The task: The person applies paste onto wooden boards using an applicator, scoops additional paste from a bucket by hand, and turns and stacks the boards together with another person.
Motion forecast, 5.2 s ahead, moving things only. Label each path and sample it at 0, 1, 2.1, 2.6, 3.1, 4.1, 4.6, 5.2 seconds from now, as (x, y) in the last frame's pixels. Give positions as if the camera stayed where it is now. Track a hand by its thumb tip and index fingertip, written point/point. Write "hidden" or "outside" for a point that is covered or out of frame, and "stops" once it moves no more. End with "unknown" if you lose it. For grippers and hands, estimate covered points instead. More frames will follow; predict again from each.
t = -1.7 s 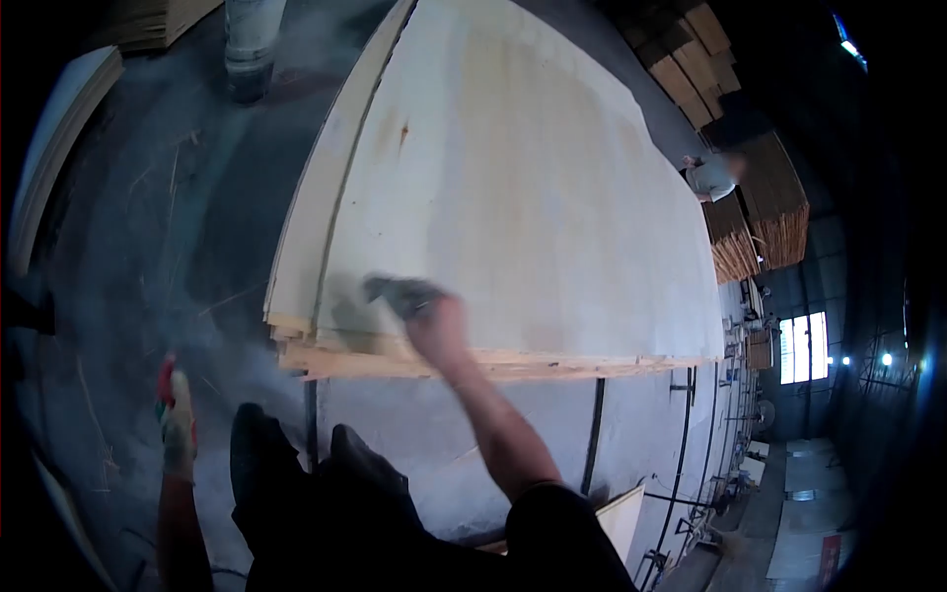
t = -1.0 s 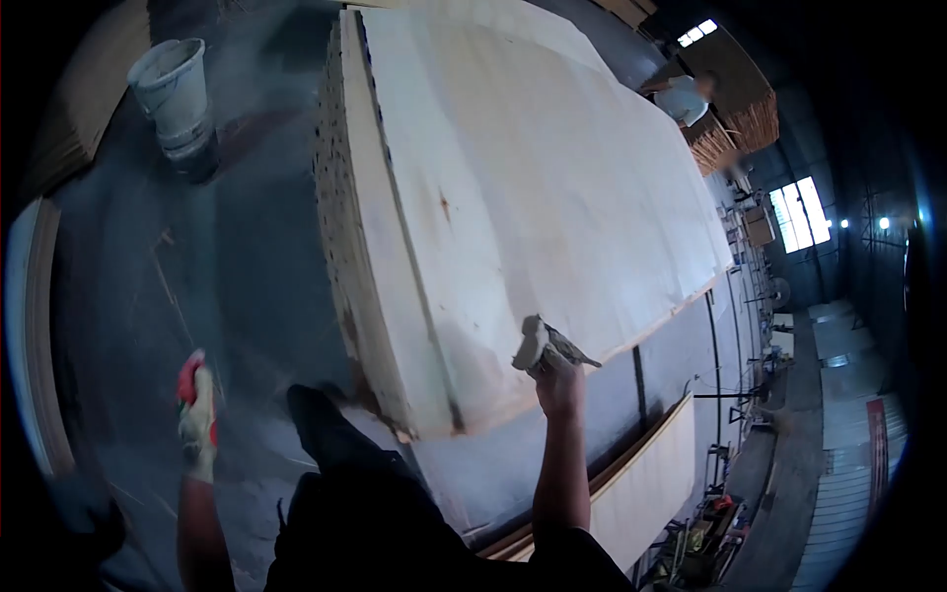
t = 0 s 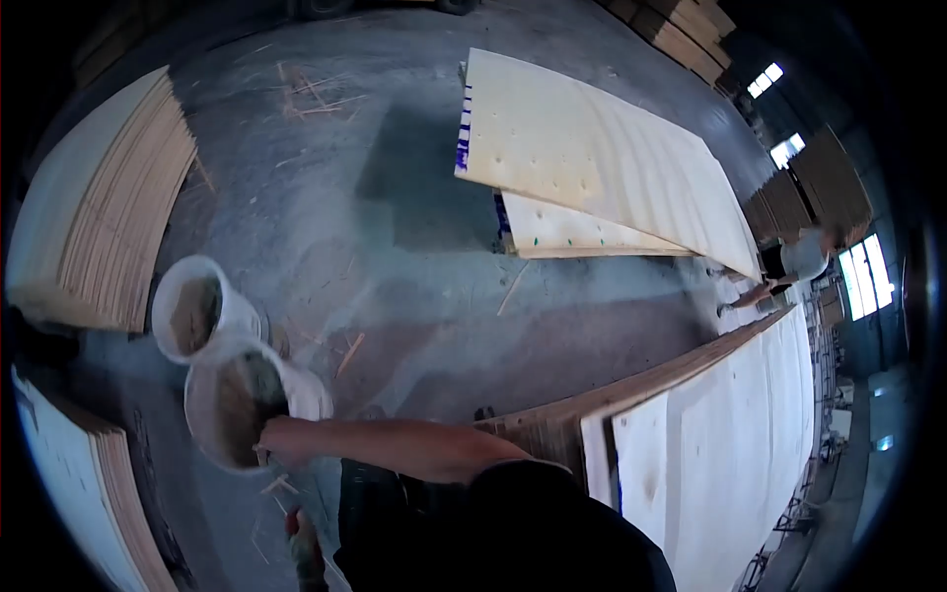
paste-covered scraper: (260, 441) (583, 180) hidden (484, 196) (368, 241) (230, 277) (293, 168) (477, 46)
plywood sheet with purple edge marks: (607, 155) (578, 179) (646, 123) (750, 343) (669, 395) (680, 371) stops
left hand: (307, 509)/(312, 504) (467, 59)/(467, 78) (656, 43)/(664, 49) (585, 147)/(607, 162) (538, 241)/(550, 252) (236, 243)/(240, 257) (375, 81)/(378, 88) (398, 45)/(398, 48)
right hand: (280, 456)/(275, 453) (580, 173)/(570, 185) (504, 219)/(500, 223) (495, 200)/(492, 200) (377, 239)/(380, 246) (227, 282)/(234, 285) (291, 165)/(301, 176) (477, 44)/(481, 48)

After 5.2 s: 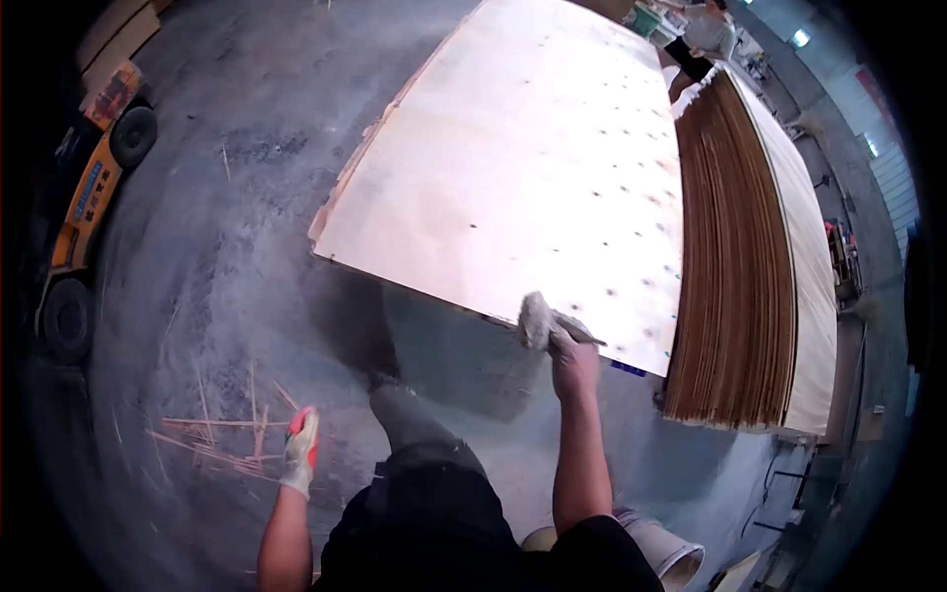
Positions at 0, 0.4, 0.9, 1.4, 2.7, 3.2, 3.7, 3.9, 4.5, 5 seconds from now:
paste-covered scraper: (547, 324) (399, 242) (455, 270) (404, 189) (418, 76) (486, 34) (580, 85) (576, 75) (467, 47) (465, 26)
left hand: (310, 412)/(316, 412) (187, 447)/(197, 451) (215, 134)/(213, 140) (402, 66)/(405, 67) (480, 67)/(483, 59) (519, 28)/(523, 26) (531, 34)/(532, 28) (531, 34)/(532, 28) (502, 18)/(515, 18) (496, 17)/(509, 16)
right hand: (554, 327)/(550, 315) (397, 237)/(401, 234) (458, 266)/(466, 270) (403, 190)/(409, 194) (414, 74)/(416, 79) (486, 32)/(486, 36) (578, 83)/(579, 87) (576, 73)/(578, 76) (467, 45)/(470, 50) (463, 25)/(468, 28)

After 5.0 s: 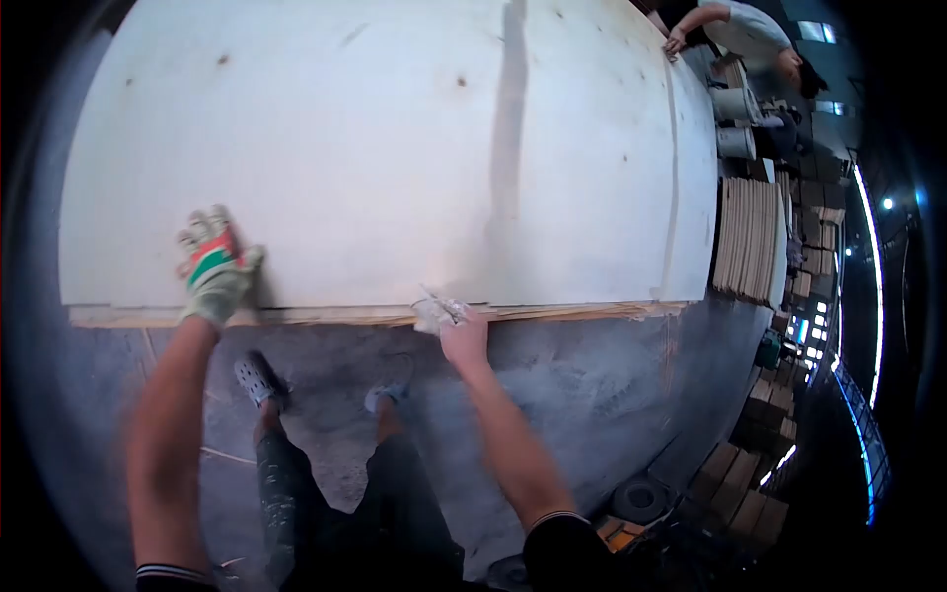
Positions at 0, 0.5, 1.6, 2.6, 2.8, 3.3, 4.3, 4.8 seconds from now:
paste-covered scraper: (441, 312) (356, 266) (139, 92) (68, 255) hidden hidden hidden hidden
left hand: (252, 253)/(215, 208) (61, 266)/(59, 256) (81, 141)/(84, 150) unknown
right hand: (443, 320)/(445, 302) (355, 281)/(366, 268) (144, 95)/(144, 87) (68, 251)/(77, 236) unknown

